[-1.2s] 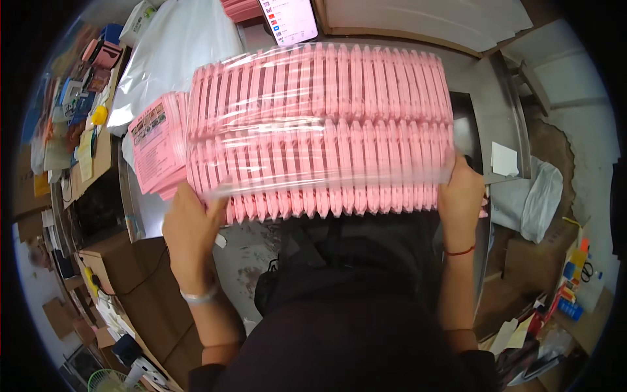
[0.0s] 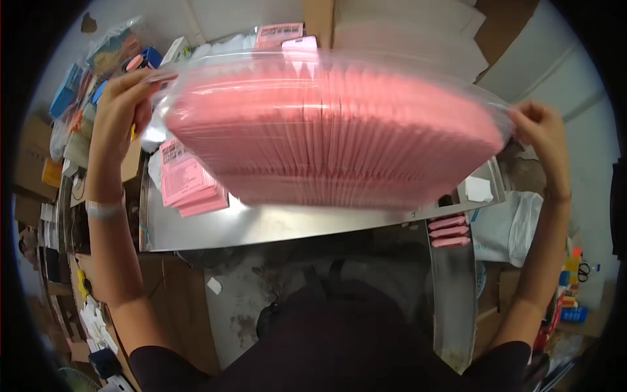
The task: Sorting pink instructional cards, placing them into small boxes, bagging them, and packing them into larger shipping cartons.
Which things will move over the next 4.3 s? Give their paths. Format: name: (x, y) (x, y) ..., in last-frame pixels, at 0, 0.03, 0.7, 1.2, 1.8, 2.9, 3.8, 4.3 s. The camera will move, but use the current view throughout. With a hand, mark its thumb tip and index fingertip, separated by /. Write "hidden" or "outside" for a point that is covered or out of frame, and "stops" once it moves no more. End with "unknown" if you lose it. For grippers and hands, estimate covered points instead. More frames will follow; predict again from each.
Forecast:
clear plastic bag of pink packets: (331, 132) (333, 135) (324, 132) outside (340, 387) (350, 365) (352, 367) outside
left hand: (144, 88)/(161, 79) (145, 78)/(161, 73) (114, 43)/(142, 9) unknown
right hand: (517, 116)/(517, 120) (518, 109)/(517, 113) (514, 159)/(524, 168) outside outside (338, 362)/(342, 355) (353, 362)/(351, 356) (442, 369)/(455, 368)

